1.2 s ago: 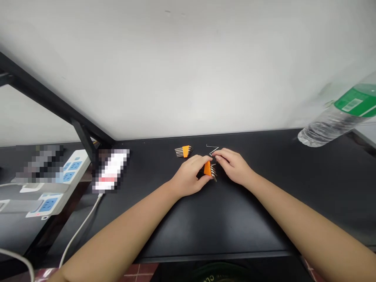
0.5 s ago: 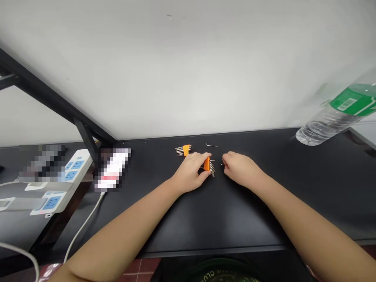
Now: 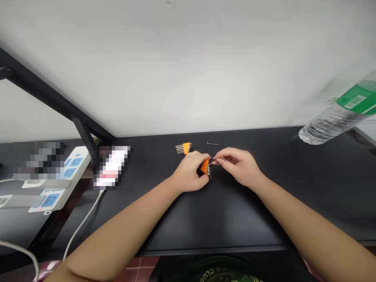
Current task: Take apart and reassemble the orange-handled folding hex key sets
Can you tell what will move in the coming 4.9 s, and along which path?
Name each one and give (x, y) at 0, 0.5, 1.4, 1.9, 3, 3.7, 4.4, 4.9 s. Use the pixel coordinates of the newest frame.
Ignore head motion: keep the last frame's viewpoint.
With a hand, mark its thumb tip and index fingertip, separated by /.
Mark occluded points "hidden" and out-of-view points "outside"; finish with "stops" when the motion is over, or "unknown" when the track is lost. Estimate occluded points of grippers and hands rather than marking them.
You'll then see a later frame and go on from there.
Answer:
thinnest silver hex key: (213, 143) (213, 143) (213, 143) (213, 143) (217, 154) (215, 159) (211, 163) hidden
right hand: (219, 159)/(216, 161) (215, 163)/(210, 165) (213, 167)/(209, 165) (212, 162)/(215, 164) (222, 158)/(219, 161) (221, 158)/(219, 158) (218, 166)/(210, 170) (213, 166)/(208, 165)

